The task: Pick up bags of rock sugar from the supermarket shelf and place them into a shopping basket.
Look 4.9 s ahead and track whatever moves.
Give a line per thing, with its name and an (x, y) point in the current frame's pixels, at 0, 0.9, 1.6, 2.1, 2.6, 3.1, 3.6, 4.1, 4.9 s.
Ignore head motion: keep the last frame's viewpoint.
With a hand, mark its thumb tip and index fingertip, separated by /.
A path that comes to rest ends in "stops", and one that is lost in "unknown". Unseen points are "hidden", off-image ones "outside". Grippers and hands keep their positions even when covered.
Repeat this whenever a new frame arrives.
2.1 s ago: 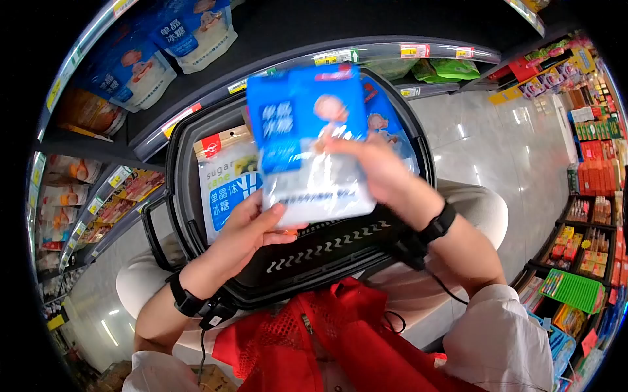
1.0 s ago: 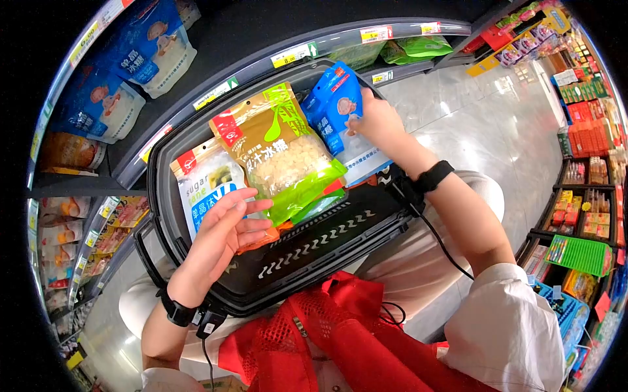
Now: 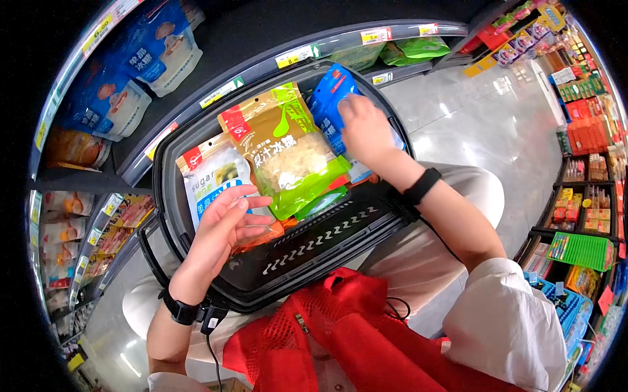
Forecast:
blue rock sugar bag: (347, 123) (352, 124) (342, 135) (327, 136) (336, 139) (328, 131) (328, 131) (330, 133) (333, 131)
left hand: (242, 196)/(255, 186) (257, 193)/(269, 187) (261, 196)/(274, 190) (272, 193)/(285, 188) (165, 239)/(295, 203) (100, 330)/(210, 363) (101, 300)/(236, 374) (165, 149)/(216, 120) (95, 176)/(113, 143)
right hand: (345, 131)/(342, 114) (354, 125)/(372, 111) (332, 124)/(330, 127) (319, 134)/(339, 118) (322, 130)/(324, 125) (318, 133)/(326, 125) (313, 133)/(336, 120) (317, 133)/(335, 118) (177, 36)/(191, 22)

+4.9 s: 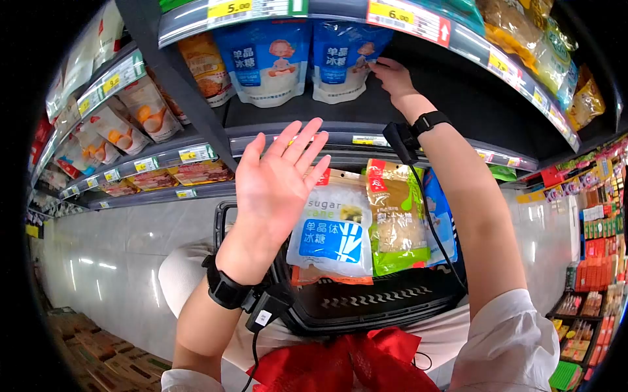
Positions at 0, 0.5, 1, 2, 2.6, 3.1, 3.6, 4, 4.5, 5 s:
blue rock sugar bag: (344, 59) (357, 67) (437, 145) (394, 220) (409, 223) (386, 235) (388, 229) stops
left hand: (265, 131)/(301, 119) (289, 135)/(325, 126) (368, 178)/(363, 161) (386, 222)/(384, 222) (394, 233)/(393, 222) (378, 236)/(375, 231) (380, 233)/(378, 228) stops
right hand: (366, 62)/(376, 56) (384, 71)/(388, 75) (473, 137)/(467, 142) (420, 218)/(402, 218) (425, 229)/(415, 216) (407, 224)/(392, 226) (406, 217)/(393, 219) stops

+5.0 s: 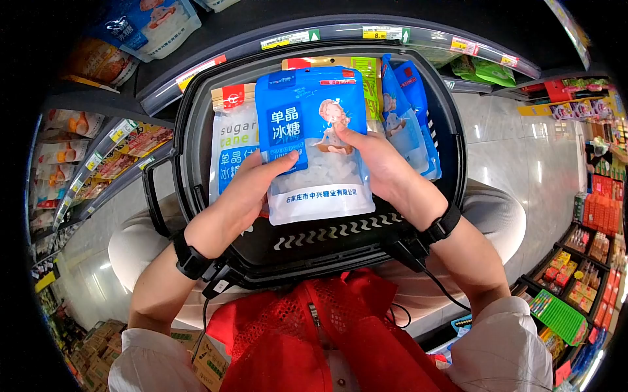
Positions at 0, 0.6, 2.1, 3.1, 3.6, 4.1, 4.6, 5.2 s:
blue rock sugar bag: (315, 144) (315, 149) (275, 100) (287, 111) (276, 112) (332, 131) (458, 105) (476, 138)
left hand: (297, 150)/(301, 145) (290, 130)/(304, 134) (227, 170)/(281, 109) unknown
right hand: (336, 121)/(324, 127) (341, 113)/(326, 119) (355, 102)/(347, 89) (328, 141)/(313, 121) (310, 157)/(333, 88) (329, 142)/(311, 140) (467, 120)/(459, 96) (486, 141)/(487, 129)

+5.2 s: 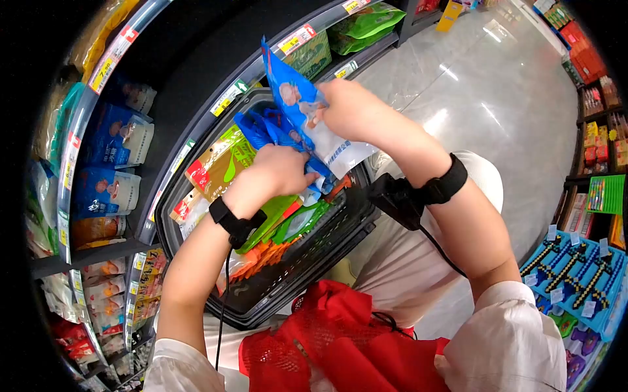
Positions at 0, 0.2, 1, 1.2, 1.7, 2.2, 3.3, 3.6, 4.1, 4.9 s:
blue rock sugar bag: (312, 118) (310, 133) (291, 141) (289, 127) stops
blue rock sugar bag: (121, 136) (121, 136) (121, 136) (121, 136) (121, 136) (121, 136) (121, 136) (117, 150) (120, 142) (164, 201)
left hand: (314, 173)/(300, 162) (310, 179)/(296, 169) (261, 204)/(259, 166) (224, 223)/(218, 188) (197, 232)/(190, 206) (217, 259)/(194, 210) (152, 218)/(140, 198) (154, 225)/(141, 208) (150, 223)/(143, 207) (179, 245)/(182, 224)
right hand: (308, 115)/(314, 100) (303, 129)/(312, 122) (284, 141)/(279, 114) (301, 155)/(294, 132) (289, 170)/(276, 147) (283, 175)/(265, 142) (141, 156)/(146, 134) (114, 130)/(121, 106) (116, 110)/(120, 105) (165, 166)/(164, 172)

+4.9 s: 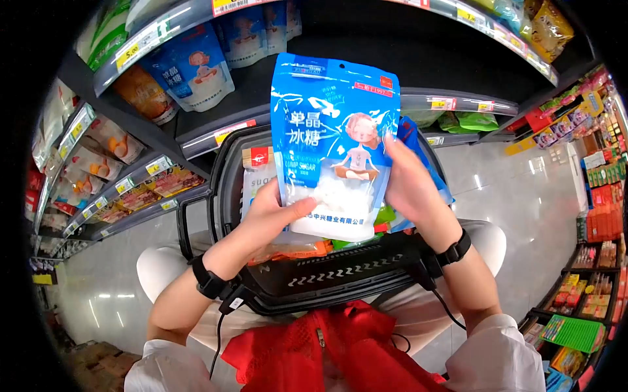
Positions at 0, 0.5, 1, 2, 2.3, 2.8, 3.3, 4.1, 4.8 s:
blue rock sugar bag: (334, 147) (315, 163) stops
left hand: (315, 198)/(314, 178) (320, 214)/(307, 180) (322, 221)/(308, 181) unknown
right hand: (387, 129)/(359, 126) (335, 194)/(328, 182) (337, 199)/(331, 184) stops

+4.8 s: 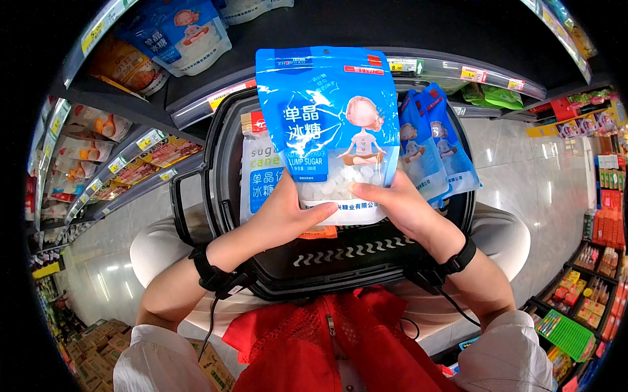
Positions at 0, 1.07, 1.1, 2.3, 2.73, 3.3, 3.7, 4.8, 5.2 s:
blue rock sugar bag: (330, 134) (337, 157) (337, 157) (327, 145) (328, 138) (342, 142) (320, 156) (279, 170) (279, 166)
left hand: (333, 205)/(317, 154) (309, 160)/(326, 170) (307, 159)/(327, 170) (324, 176)/(329, 167) (324, 181)/(327, 161) (325, 200)/(327, 169) (308, 148)/(314, 137) (285, 187)/(279, 144) (287, 182)/(280, 141)
right hand: (355, 182)/(346, 161) (376, 144)/(347, 161) (378, 143)/(347, 159) (364, 161)/(353, 159) (358, 173)/(352, 153) (360, 168)/(351, 148) (343, 187)/(337, 158) (294, 215)/(279, 176) (297, 210)/(283, 172)

